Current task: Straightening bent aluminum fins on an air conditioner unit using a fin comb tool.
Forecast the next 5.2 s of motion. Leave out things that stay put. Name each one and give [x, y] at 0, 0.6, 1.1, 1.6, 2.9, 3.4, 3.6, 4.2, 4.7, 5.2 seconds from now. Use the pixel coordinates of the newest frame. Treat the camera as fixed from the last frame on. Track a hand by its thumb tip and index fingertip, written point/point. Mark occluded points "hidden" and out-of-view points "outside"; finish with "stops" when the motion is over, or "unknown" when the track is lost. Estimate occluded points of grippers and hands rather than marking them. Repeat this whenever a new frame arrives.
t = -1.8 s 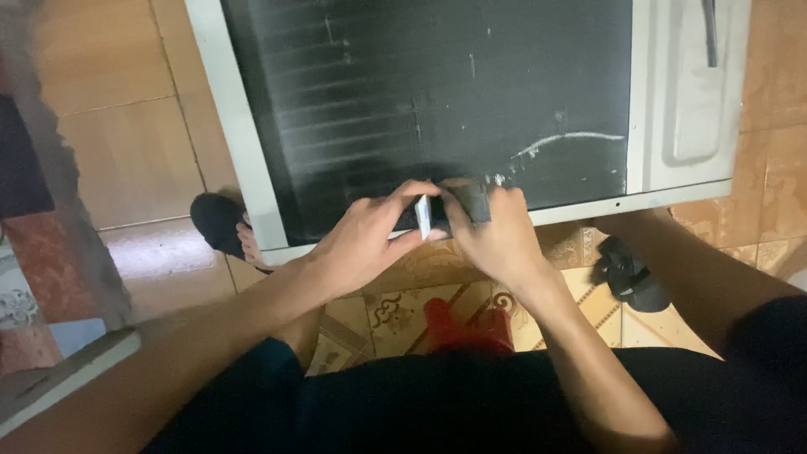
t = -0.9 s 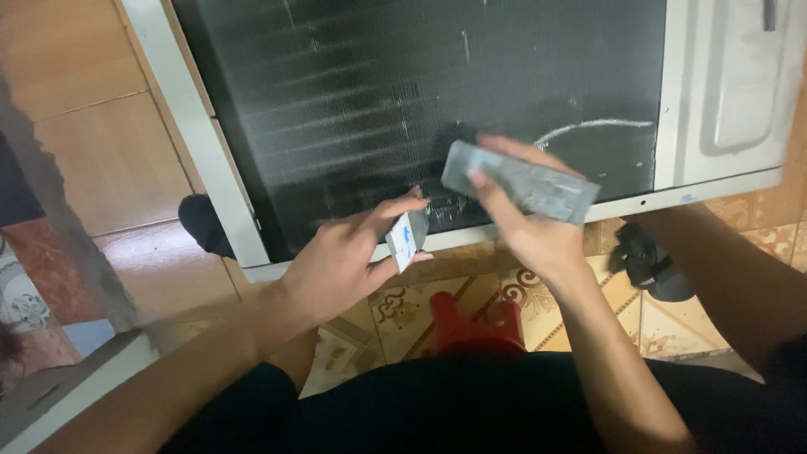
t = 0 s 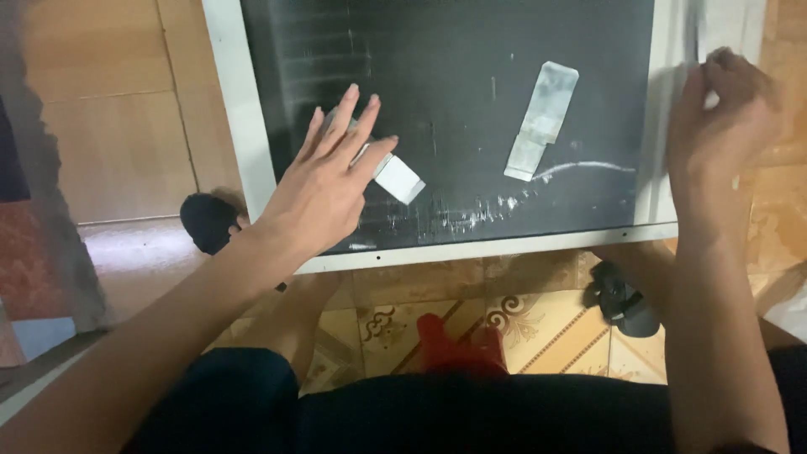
metal plate with white and blue label: [378, 161] [370, 142] stops
long metal tweezers: [697, 35] [570, 226] [520, 240] [467, 280] [486, 235] [481, 233] [481, 252] [473, 248] [476, 254] [477, 258]
left hand: [352, 185]/[389, 142] [437, 322]/[453, 307] [417, 285]/[419, 276] [446, 285]/[449, 268] [397, 239]/[393, 217] [395, 234]/[391, 220] [395, 233]/[391, 220] [391, 229]/[390, 218] stops
right hand: [698, 76]/[700, 71] [546, 238]/[567, 240] [482, 241]/[486, 232] [438, 313]/[422, 282] [455, 248]/[460, 242] [460, 246]/[461, 250] [459, 251]/[459, 255] [448, 250]/[449, 252] [454, 252]/[454, 253] [454, 254]/[456, 256]

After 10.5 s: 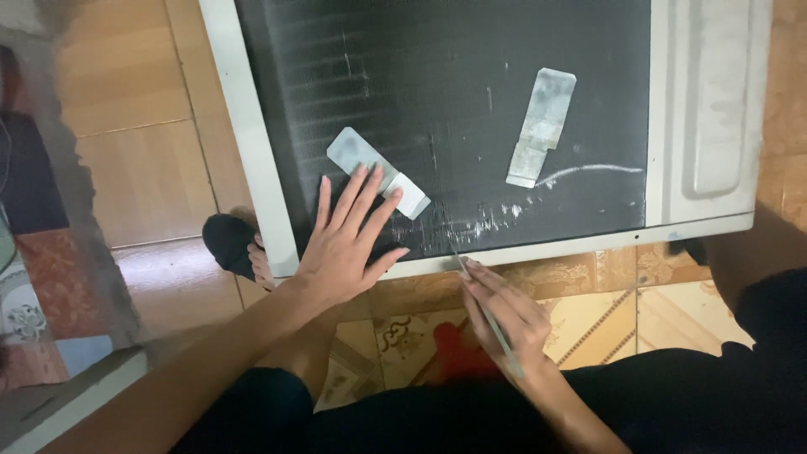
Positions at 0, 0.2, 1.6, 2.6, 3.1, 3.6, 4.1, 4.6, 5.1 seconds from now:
right hand: [464, 291]/[466, 283] [464, 290]/[468, 281] [461, 276]/[465, 266] [465, 265]/[463, 270] [462, 270]/[461, 272] [462, 275]/[460, 275] [462, 271]/[463, 274] [463, 267]/[464, 268] [461, 265]/[455, 264]

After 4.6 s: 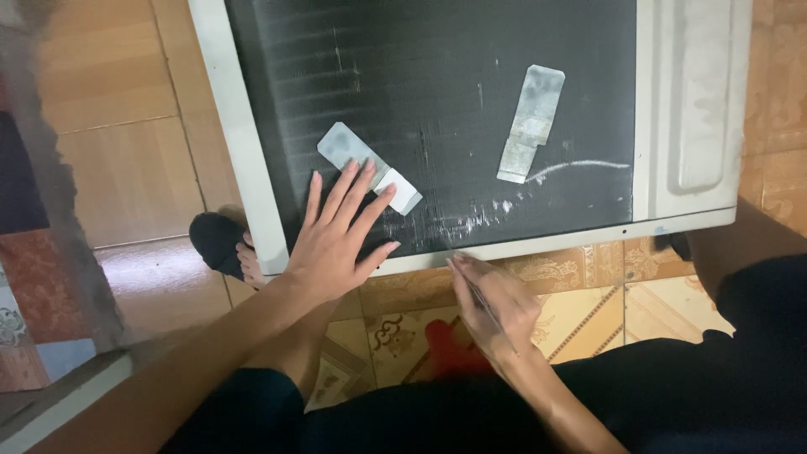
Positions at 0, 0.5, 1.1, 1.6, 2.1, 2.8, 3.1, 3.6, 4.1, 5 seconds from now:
long metal tweezers: [480, 299] [470, 294] [486, 318] [471, 298] [472, 299] [472, 304] [472, 300] [468, 304] [483, 297] [517, 259]
right hand: [454, 265]/[455, 266] [452, 263]/[446, 263] [460, 269]/[461, 279] [451, 265]/[453, 276] [453, 260]/[451, 267] [451, 269]/[451, 274] [448, 268]/[451, 271] [444, 266]/[442, 272] [454, 265]/[454, 267] [466, 250]/[482, 232]

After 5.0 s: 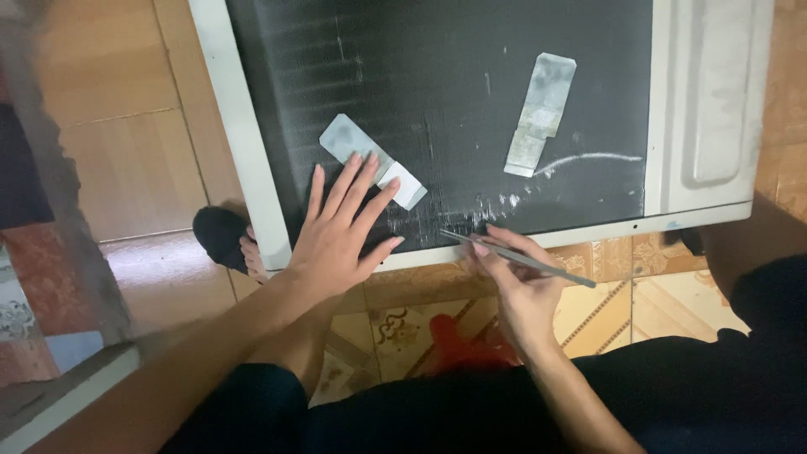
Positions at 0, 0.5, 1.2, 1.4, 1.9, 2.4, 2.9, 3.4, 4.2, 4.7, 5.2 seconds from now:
metal plate with white and blue label: [372, 161] [372, 161] [372, 161] [372, 161] [372, 161] [372, 161] [372, 161] [372, 161] [340, 129] [357, 199] [359, 214]
plain gray metal plate: [540, 115] [540, 115] [540, 115] [540, 115] [540, 115] [540, 115] [540, 115] [540, 115] [540, 115] [540, 115] [536, 137]
long metal tweezers: [518, 257] [517, 257] [537, 302] [539, 305] [503, 311] [485, 312] [496, 307] [592, 237] [700, 104] stops
left hand: [401, 237]/[400, 182] [383, 241]/[377, 180] [395, 252]/[393, 192] [395, 249]/[394, 193] [395, 246]/[393, 192] [393, 246]/[393, 192] [392, 246]/[392, 192] [412, 245]/[398, 173] [326, 141]/[333, 131] [355, 196]/[333, 163] [372, 219]/[348, 194]
right hand: [466, 248]/[483, 228] [472, 253]/[470, 232] [491, 275]/[491, 259] [483, 265]/[496, 253] [457, 274]/[465, 266] [455, 273]/[455, 270] [473, 259]/[469, 256] [582, 193]/[614, 158] [512, 176]/[550, 126] [523, 171]/[525, 145] [521, 175]/[524, 137]

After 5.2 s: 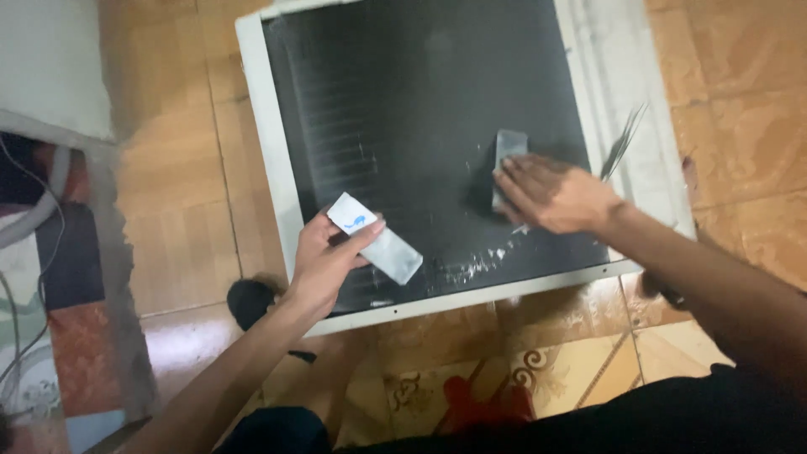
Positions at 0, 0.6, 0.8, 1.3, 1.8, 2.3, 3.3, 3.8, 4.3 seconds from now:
metal plate with white and blue label: [376, 240] [397, 265] [399, 275] [410, 274] [410, 276] [412, 280] [412, 272] [415, 270] [415, 266]
plain gray metal plate: [509, 170] [508, 130] [515, 148] [522, 232] [518, 237] [515, 241] [477, 243] [470, 238] [471, 235]
left hand: [386, 228]/[368, 217] [424, 266]/[406, 253] [428, 287]/[411, 268] [431, 287]/[412, 270] [431, 284]/[416, 268] [429, 289]/[420, 272] [429, 279]/[426, 239] stops
right hand: [502, 200]/[500, 170] [496, 126]/[518, 129] [495, 150]/[497, 151] [490, 235]/[495, 237] [489, 241]/[495, 235] [489, 242]/[494, 236] [457, 251]/[455, 245] [453, 245]/[452, 240] [453, 242]/[451, 240]

